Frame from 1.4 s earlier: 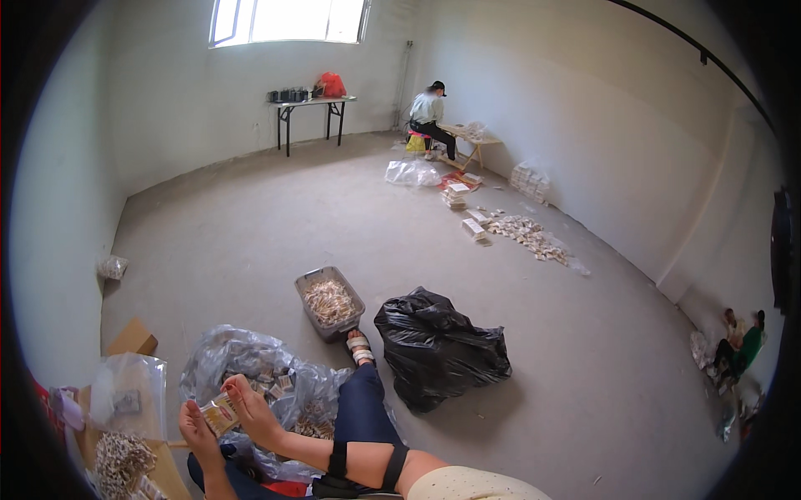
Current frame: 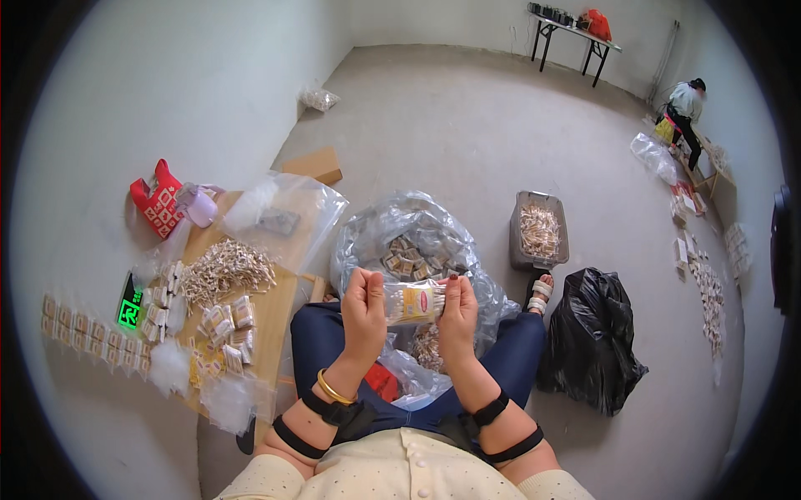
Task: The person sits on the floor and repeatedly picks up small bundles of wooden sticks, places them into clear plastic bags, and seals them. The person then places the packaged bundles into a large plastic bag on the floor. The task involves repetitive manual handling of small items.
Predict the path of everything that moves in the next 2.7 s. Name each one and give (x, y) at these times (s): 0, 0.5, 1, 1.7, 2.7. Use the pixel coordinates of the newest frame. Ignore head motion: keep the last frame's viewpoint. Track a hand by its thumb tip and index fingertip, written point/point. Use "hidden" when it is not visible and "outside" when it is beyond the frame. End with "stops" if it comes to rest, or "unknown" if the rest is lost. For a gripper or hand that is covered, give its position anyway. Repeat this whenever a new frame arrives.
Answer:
cotton swab packet with yellow label: (418, 301) (420, 300) (435, 298) (454, 295) (400, 305)
small clear plastic bag: (408, 302) (411, 300) (399, 300) (352, 302) (233, 395)
left hand: (379, 275)/(379, 293) (395, 269)/(389, 293) (376, 275)/(375, 301) (328, 292)/(323, 293) (279, 400)/(239, 381)
right hand: (454, 278)/(439, 291) (448, 279)/(434, 293) (463, 274)/(446, 286) (475, 272)/(461, 282) (413, 280)/(406, 291)

